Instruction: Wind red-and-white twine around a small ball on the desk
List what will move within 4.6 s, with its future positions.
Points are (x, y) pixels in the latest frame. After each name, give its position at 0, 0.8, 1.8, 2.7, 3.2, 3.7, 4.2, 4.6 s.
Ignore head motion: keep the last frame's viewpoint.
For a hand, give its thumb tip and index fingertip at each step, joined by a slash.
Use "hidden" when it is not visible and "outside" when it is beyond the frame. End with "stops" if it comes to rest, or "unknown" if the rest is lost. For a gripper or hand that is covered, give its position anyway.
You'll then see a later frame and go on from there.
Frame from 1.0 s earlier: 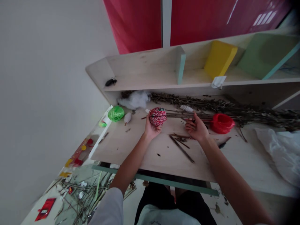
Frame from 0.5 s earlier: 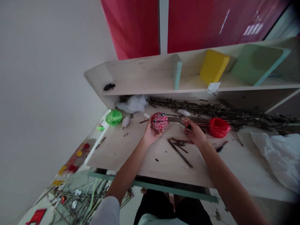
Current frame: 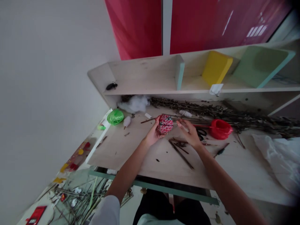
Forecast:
small black thread spool: (185, 129) (176, 130) stops
right hand: (178, 125)/(178, 122) (182, 123)/(185, 129) (180, 125)/(180, 126) (181, 124)/(184, 132) (181, 124)/(184, 131) (182, 124)/(180, 126) (181, 124)/(183, 129) (182, 124)/(180, 127)

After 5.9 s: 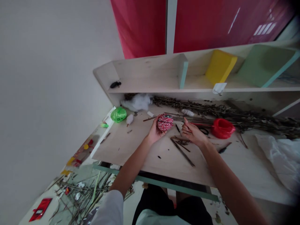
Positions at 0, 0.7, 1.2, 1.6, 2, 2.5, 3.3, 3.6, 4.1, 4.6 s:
small black thread spool: (178, 128) (178, 128) (178, 129) (179, 130) (178, 131) (178, 131) (184, 135) (187, 136) (189, 136) (190, 133)
right hand: (185, 121)/(187, 127) (185, 122)/(187, 126) (187, 121)/(186, 123) (186, 121)/(184, 122) (183, 123)/(181, 122) (181, 123)/(181, 125) (184, 122)/(183, 123) (187, 120)/(187, 121) (186, 119)/(186, 122) (253, 114)/(226, 121)

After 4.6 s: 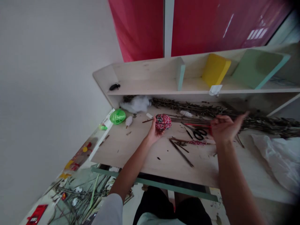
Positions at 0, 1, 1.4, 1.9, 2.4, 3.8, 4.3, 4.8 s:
right hand: (249, 114)/(223, 121) (182, 124)/(181, 125) (183, 125)/(183, 125) (181, 125)/(180, 125) (183, 123)/(182, 124) (188, 121)/(192, 126) (192, 121)/(197, 126) (187, 122)/(189, 124)

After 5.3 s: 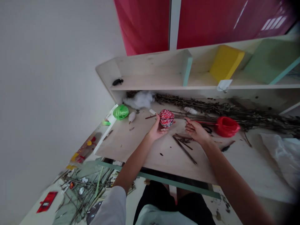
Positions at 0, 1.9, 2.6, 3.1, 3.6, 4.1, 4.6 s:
right hand: (187, 120)/(185, 119) (187, 121)/(186, 121) (187, 120)/(185, 121) (188, 120)/(186, 121) (188, 120)/(186, 121) (186, 121)/(185, 122) (181, 125)/(182, 127)

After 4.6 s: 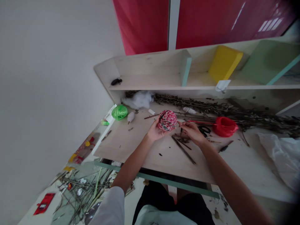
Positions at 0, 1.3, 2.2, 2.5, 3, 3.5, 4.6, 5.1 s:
red-and-white twine ball: (167, 121) (161, 114) (160, 114) (166, 117) (173, 123) (175, 128) (174, 124) (173, 124)
white tissue paper sheet: (283, 156) (283, 156) (283, 156) (283, 156) (283, 156) (283, 156) (230, 119) (277, 137)
left hand: (159, 116)/(169, 117) (155, 113)/(161, 113) (159, 115)/(159, 112) (168, 117)/(165, 116) (175, 124)/(172, 119) (179, 129)/(177, 122) (172, 120)/(174, 118) (171, 119)/(173, 118)
right hand: (179, 125)/(181, 127) (172, 131)/(172, 135) (172, 131)/(170, 131) (174, 129)/(173, 131) (184, 122)/(181, 125) (189, 118)/(187, 118) (237, 114)/(249, 117) unknown

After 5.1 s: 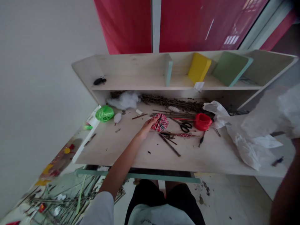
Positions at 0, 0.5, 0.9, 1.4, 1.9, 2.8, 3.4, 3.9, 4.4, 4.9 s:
red-and-white twine ball: (160, 122) (159, 122) (160, 123) (159, 122) (155, 118) (144, 115) (152, 115) (153, 116) (155, 120) (156, 120)
white tissue paper sheet: (237, 127) (268, 138) (247, 137) (241, 141) stops
left hand: (158, 118)/(160, 117) (157, 118)/(159, 117) (158, 118)/(159, 117) (155, 118)/(159, 116) (147, 115)/(155, 115) (138, 117)/(149, 115) (149, 114)/(149, 112) (152, 115)/(148, 114) (155, 118)/(151, 116) (156, 118)/(153, 116)

